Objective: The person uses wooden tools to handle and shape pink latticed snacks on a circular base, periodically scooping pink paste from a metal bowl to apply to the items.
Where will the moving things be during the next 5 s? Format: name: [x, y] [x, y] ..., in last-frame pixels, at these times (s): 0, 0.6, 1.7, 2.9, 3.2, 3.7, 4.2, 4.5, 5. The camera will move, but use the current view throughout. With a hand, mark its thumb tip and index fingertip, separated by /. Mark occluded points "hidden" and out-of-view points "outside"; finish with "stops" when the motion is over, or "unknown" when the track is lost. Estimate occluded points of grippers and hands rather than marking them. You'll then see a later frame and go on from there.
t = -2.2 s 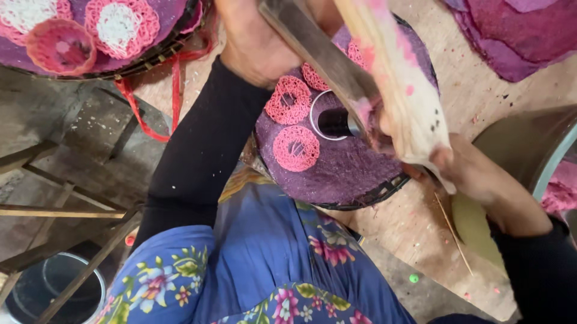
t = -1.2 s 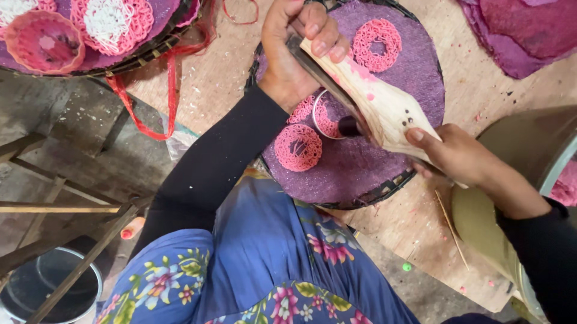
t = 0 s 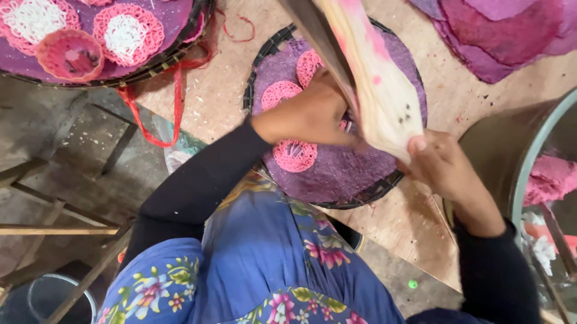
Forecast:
light wooden press plunger: [388, 103] [216, 88] [231, 88] [513, 249] [554, 296] [538, 228] [521, 204] [497, 161] [394, 117]
dark wooden press handle with barrel: [347, 90] [149, 75] [159, 78] [381, 216] [343, 162] [343, 186] [355, 183] [366, 171] [285, 69]
thin metal ring mold: [344, 121] [344, 121] [341, 176] [337, 179] stops
left hand: [368, 113]/[387, 76] [255, 112]/[238, 83] [267, 111]/[248, 84] [347, 197]/[365, 182] [365, 182]/[374, 159] [369, 172]/[402, 157] [370, 178]/[405, 156] [383, 195]/[411, 169] [338, 111]/[325, 88]
right hand: [422, 142]/[404, 161] [330, 128]/[346, 87] [329, 199]/[351, 148] [506, 214]/[567, 210] outside outside outside outside/[575, 207] [403, 180]/[391, 185]

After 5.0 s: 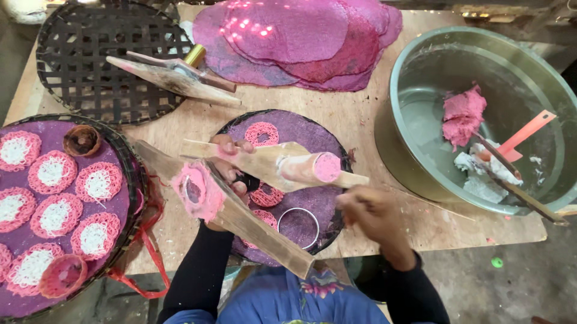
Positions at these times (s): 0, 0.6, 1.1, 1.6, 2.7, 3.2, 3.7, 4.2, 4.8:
light wooden press plunger: [288, 167] [294, 174] [299, 181] [308, 186] [279, 162] [280, 166] [286, 163] [276, 113] [265, 106]
dark wooden press handle with barrel: [197, 191] [208, 191] [212, 193] [218, 189] [186, 201] [192, 204] [202, 204] [308, 165] [303, 159]
narrow dough-smeared spatula: [494, 153] [494, 153] [494, 153] [494, 153] [476, 143] [488, 134] [470, 143] [449, 170] [393, 158]
left hand: [250, 189]/[232, 182] [260, 191]/[243, 180] [265, 188]/[249, 174] [267, 197]/[252, 185] [235, 219]/[224, 205] [234, 224]/[228, 209] [233, 194]/[230, 181] [303, 132]/[277, 120] [317, 133]/[303, 126]
right hand: [345, 195]/[342, 204] [357, 186]/[346, 180] [375, 182]/[349, 182] [369, 192]/[358, 183] [477, 152]/[477, 151] [473, 148]/[498, 145] [478, 152]/[478, 153] [484, 193]/[471, 187] [420, 159]/[410, 149]

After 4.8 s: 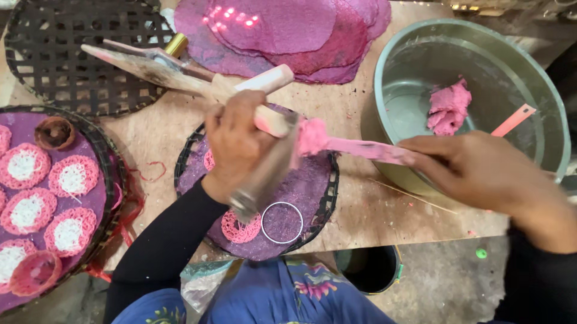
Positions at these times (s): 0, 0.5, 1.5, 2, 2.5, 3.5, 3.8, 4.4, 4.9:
light wooden press plunger: [243, 97] [254, 96] [242, 119] [290, 213] [394, 168] [322, 145] [338, 82] [351, 103] [391, 145]
dark wooden press handle with barrel: [284, 153] [275, 128] [147, 144] [186, 164] [269, 190] [282, 169] [309, 90] [322, 116] [348, 154]
small round woven tray with purple cloth: [257, 182] [257, 182] [257, 182] [257, 182] [257, 182] [257, 182] [260, 175] [267, 168] [264, 165]
narrow dough-smeared spatula: [374, 151] [354, 163] [460, 140] [458, 158] stops
left hand: [298, 126]/[284, 118] [285, 128]/[275, 119] [163, 163]/[153, 144] [232, 200]/[240, 168] [277, 194]/[264, 173] [281, 210]/[256, 172] [205, 230]/[169, 218] [201, 193]/[187, 189] [166, 164]/[159, 129]
right hand: [400, 152]/[391, 142] [414, 186]/[398, 166] [463, 141]/[476, 136] [303, 205]/[267, 203] [414, 182]/[377, 145] [325, 201]/[299, 187] [333, 110]/[316, 107] [344, 139]/[328, 136] [360, 202]/[350, 164]

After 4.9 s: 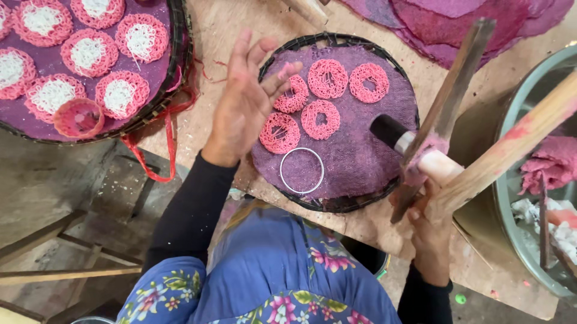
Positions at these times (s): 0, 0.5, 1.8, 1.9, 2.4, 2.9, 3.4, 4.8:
light wooden press plunger: [482, 171] [414, 139] [205, 144] [204, 134] [321, 139] [408, 143] [353, 148] [345, 157]
dark wooden press handle with barrel: [424, 155] [368, 133] [255, 145] [254, 141] [279, 135] [340, 152] [316, 166] [312, 158]
left hand: [243, 72]/[248, 28] [310, 150]/[289, 80] [259, 124]/[266, 105] [255, 123]/[263, 106] [294, 136]/[290, 120] [231, 75]/[289, 44] [215, 76]/[277, 53] [240, 82]/[256, 93]
right hand: [409, 210]/[417, 166] [364, 196]/[367, 168] [393, 124]/[396, 125] [398, 131]/[402, 131] [382, 190]/[393, 154] [418, 210]/[403, 195] [399, 175]/[369, 202] [369, 185]/[395, 192]

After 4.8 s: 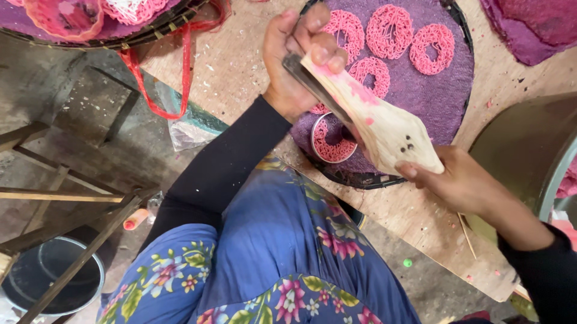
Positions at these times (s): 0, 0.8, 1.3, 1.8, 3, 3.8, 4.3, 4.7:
light wooden press plunger: [389, 133] [431, 131] [381, 94] [344, 83] [537, 163] [474, 120] [397, 100] [357, 106]
dark wooden press handle with barrel: [350, 126] [390, 130] [298, 42] [271, 47] [497, 129] [429, 109] [359, 108] [321, 107]
thin metal ring mold: [334, 138] [334, 138] [337, 145] [341, 142] [325, 115] stops
small round woven tray with purple cloth: [379, 90] [379, 90] [379, 90] [379, 90] [361, 83] [357, 93] stops
left hand: [292, 10]/[308, 30] [302, 39]/[386, 17] [379, 126]/[378, 82] [357, 119]/[350, 71] [369, 189]/[377, 177] [307, 137]/[310, 84] outside/[315, 15] outside/[256, 27]
right hand: [401, 166]/[419, 177] [437, 176]/[433, 182] [333, 163]/[348, 122] [332, 163]/[344, 120] [470, 189]/[460, 158] [440, 181]/[420, 155] [420, 137]/[399, 148] [377, 138]/[387, 154]

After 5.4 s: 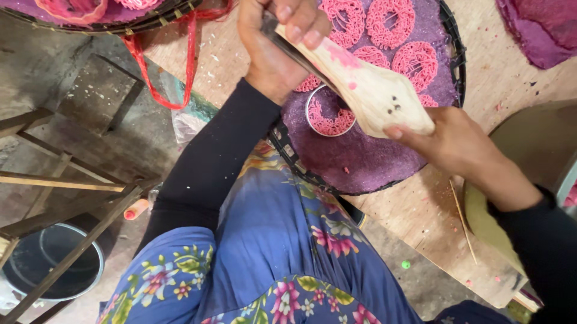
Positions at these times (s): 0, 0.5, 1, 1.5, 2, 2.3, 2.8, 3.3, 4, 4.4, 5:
light wooden press plunger: [379, 97] [355, 105] [406, 98] [291, 56] [255, 55] [280, 57] [351, 147] outside outside outside outside
dark wooden press handle with barrel: [329, 86] [312, 94] [368, 87] [187, 27] [170, 37] [197, 32] [250, 97] [401, 179] [351, 170] [360, 167] [358, 145]
thin metal ring mold: [331, 111] [331, 111] [331, 111] [328, 111] [374, 138] [368, 132] [411, 130] stops
left hand: outside/[274, 19] outside/[260, 29] [349, 95]/[377, 76] [314, 88]/[300, 48] [290, 84]/[271, 43] [312, 88]/[296, 46] [360, 121]/[357, 87] [397, 148]/[419, 133] [352, 183]/[403, 144] [370, 185]/[421, 143] [369, 166]/[392, 136]
right hand: [391, 133]/[411, 135] [376, 139]/[403, 159] [415, 139]/[414, 146] [326, 140]/[333, 86] [372, 167]/[384, 106] [364, 157]/[378, 111] [475, 174]/[481, 148] outside outside outside outside

